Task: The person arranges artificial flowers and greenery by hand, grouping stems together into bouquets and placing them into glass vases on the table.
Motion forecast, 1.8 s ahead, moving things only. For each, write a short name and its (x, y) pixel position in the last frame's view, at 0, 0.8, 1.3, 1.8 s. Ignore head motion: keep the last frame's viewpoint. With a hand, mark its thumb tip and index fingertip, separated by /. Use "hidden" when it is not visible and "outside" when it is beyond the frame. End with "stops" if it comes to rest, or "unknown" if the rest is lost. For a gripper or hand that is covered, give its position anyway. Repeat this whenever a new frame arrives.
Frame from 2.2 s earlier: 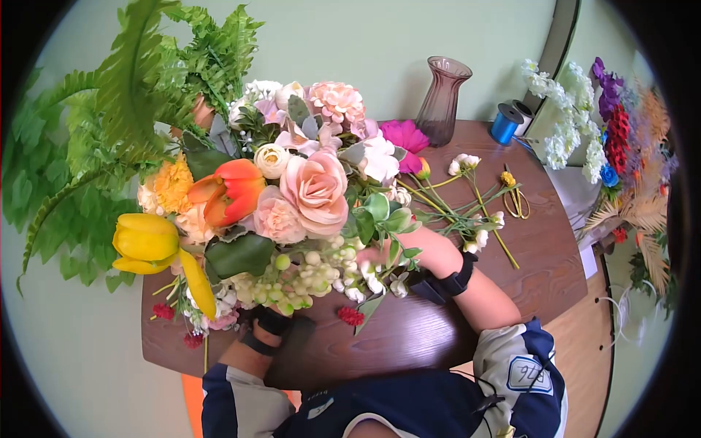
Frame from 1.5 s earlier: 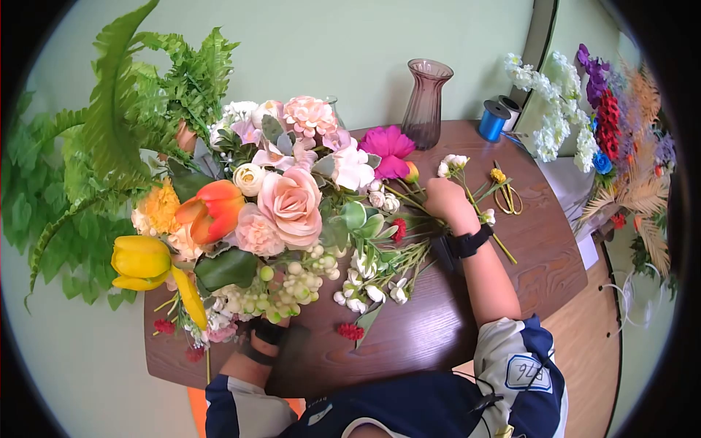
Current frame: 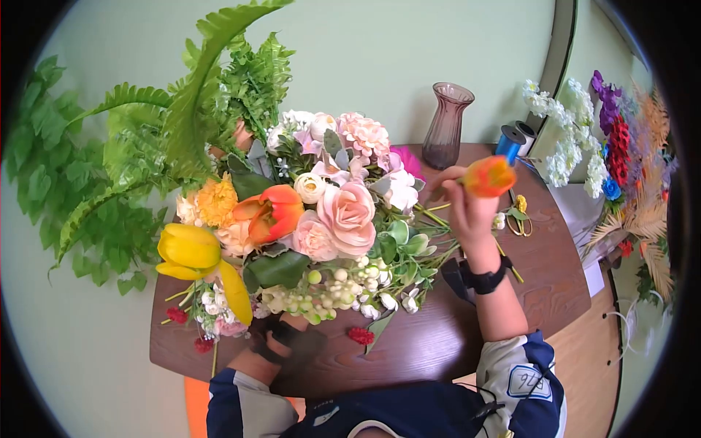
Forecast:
mixed flower bouquet in a glass vase: hidden hidden (309, 205) (293, 205)
orange tulip: (490, 176) (466, 146) (640, 303) (564, 298)
right hand: (447, 181)/(443, 180) (422, 187)/(421, 192) (583, 246)/(561, 226) (443, 250)/(449, 244)

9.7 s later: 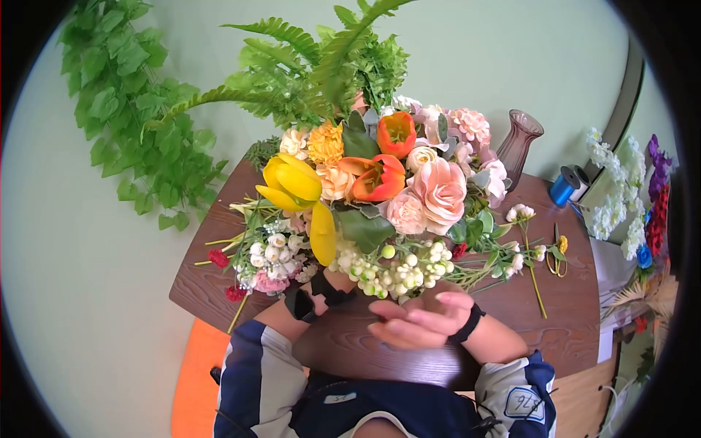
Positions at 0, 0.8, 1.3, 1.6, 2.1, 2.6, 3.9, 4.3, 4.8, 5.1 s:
mixed flower bouquet in a glass vase: hidden (387, 176) (379, 173) (373, 161) (374, 160) (371, 164) (366, 178) (367, 166) (413, 157) (430, 138)
orange tulip: hidden hidden (390, 123) (380, 116) (379, 113) (375, 116) (362, 123) (362, 117) (426, 113) (449, 104)
right hand: (388, 307)/(375, 330) (392, 266)/(382, 268) (429, 257)/(457, 273) (435, 215)/(477, 183) (392, 239)/(398, 216) (389, 245)/(399, 218) (376, 263)/(382, 230) (384, 247)/(409, 205) (403, 233)/(419, 207) (417, 214)/(451, 193)

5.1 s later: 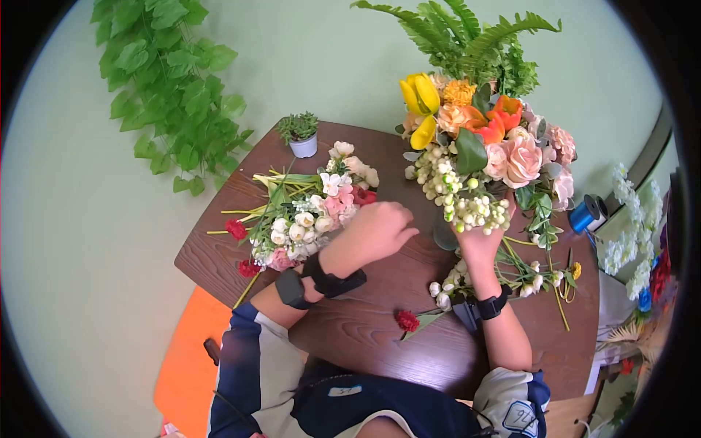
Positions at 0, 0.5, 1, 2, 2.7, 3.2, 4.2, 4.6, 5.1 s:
bunch of small white and pink flowers: (305, 217) (331, 210) (349, 212) (362, 243) (313, 196) (356, 210) (351, 196) (349, 208) (322, 195)
white berry sprig with leaves: hidden hidden (415, 200) hidden (441, 275) (405, 266) (426, 253) (424, 256) (417, 264)
white ranunculus stem: (350, 164) (350, 164) (432, 227) hidden (449, 308) stops
left hand: (411, 232)/(410, 217) (331, 201)/(338, 179) (308, 134)/(299, 113) (291, 183)/(277, 142) (282, 148)/(274, 121) (338, 187)/(339, 142) (318, 163)/(333, 127) (321, 185)/(317, 164) (357, 203)/(354, 193)
right hand: (451, 215)/(487, 201) (454, 210)/(493, 192) (454, 207)/(498, 186) (413, 257)/(420, 253) (465, 256)/(474, 253) (424, 259)/(422, 248) (455, 257)/(450, 243) (451, 259)/(446, 247) (442, 266)/(439, 257)

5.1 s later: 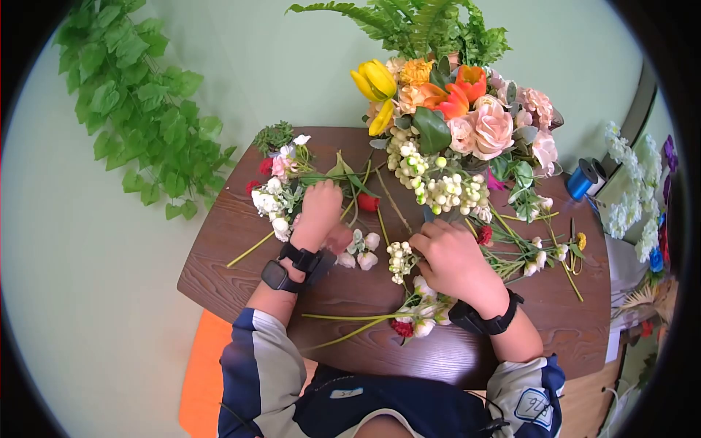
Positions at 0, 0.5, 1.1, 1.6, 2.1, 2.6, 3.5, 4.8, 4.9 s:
bunch of small white and pink flowers: (301, 203) (291, 203) (313, 215) (320, 214) (299, 202) (321, 220) (315, 225) stops
white berry sprig with leaves: (402, 261) (403, 260) (403, 264) (435, 269) (431, 264) (435, 267) (522, 286) (533, 231) (512, 234)
pale pink ranunculus stem: hidden hidden (299, 261) (309, 245) (284, 245) (233, 337) stops
left hand: (340, 205)/(335, 195) (255, 141)/(262, 141) (278, 149)/(282, 145) (301, 156)/(300, 168) (251, 137)/(260, 150) (277, 141)/(285, 153) (385, 262)/(400, 243) (428, 266)/(420, 283) (426, 258)/(424, 277)
right hand: (429, 259)/(423, 250) (429, 259)/(424, 247) (429, 264)/(423, 249) (453, 283)/(456, 263) (451, 278)/(453, 257) (453, 279)/(455, 259) (541, 310)/(505, 262) (453, 257)/(435, 244) (461, 246)/(450, 243)

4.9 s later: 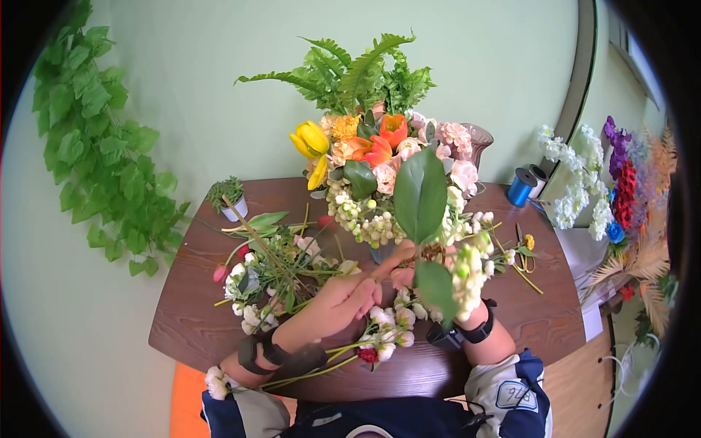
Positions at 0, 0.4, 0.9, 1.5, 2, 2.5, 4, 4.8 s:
mixed flower bouquet in a glass vase: (378, 166) (378, 166) (378, 166) (378, 166) (378, 166) (378, 166) (378, 166) (391, 171)
orange tulip: (393, 129) (393, 129) (393, 129) (393, 129) (393, 129) (393, 129) (391, 130) (378, 104)
white berry sprig with leaves: (451, 252) (635, 215) (490, 39) (434, 89) (424, 72) (448, 81) (437, 108) (429, 100)
left hand: (372, 286)/(374, 303) (368, 270)/(375, 260) (373, 279)/(376, 264) (374, 281)/(376, 266) (373, 279)/(374, 262) (370, 275)/(372, 260) (397, 127)/(398, 118) (387, 106)/(383, 94)
right hand: (406, 271)/(395, 270) (580, 165)/(558, 160) (447, 67)/(440, 83) (411, 132)/(410, 131) (408, 117)/(418, 133) (418, 121)/(419, 133) (419, 146)/(418, 134) (418, 129)/(421, 121)

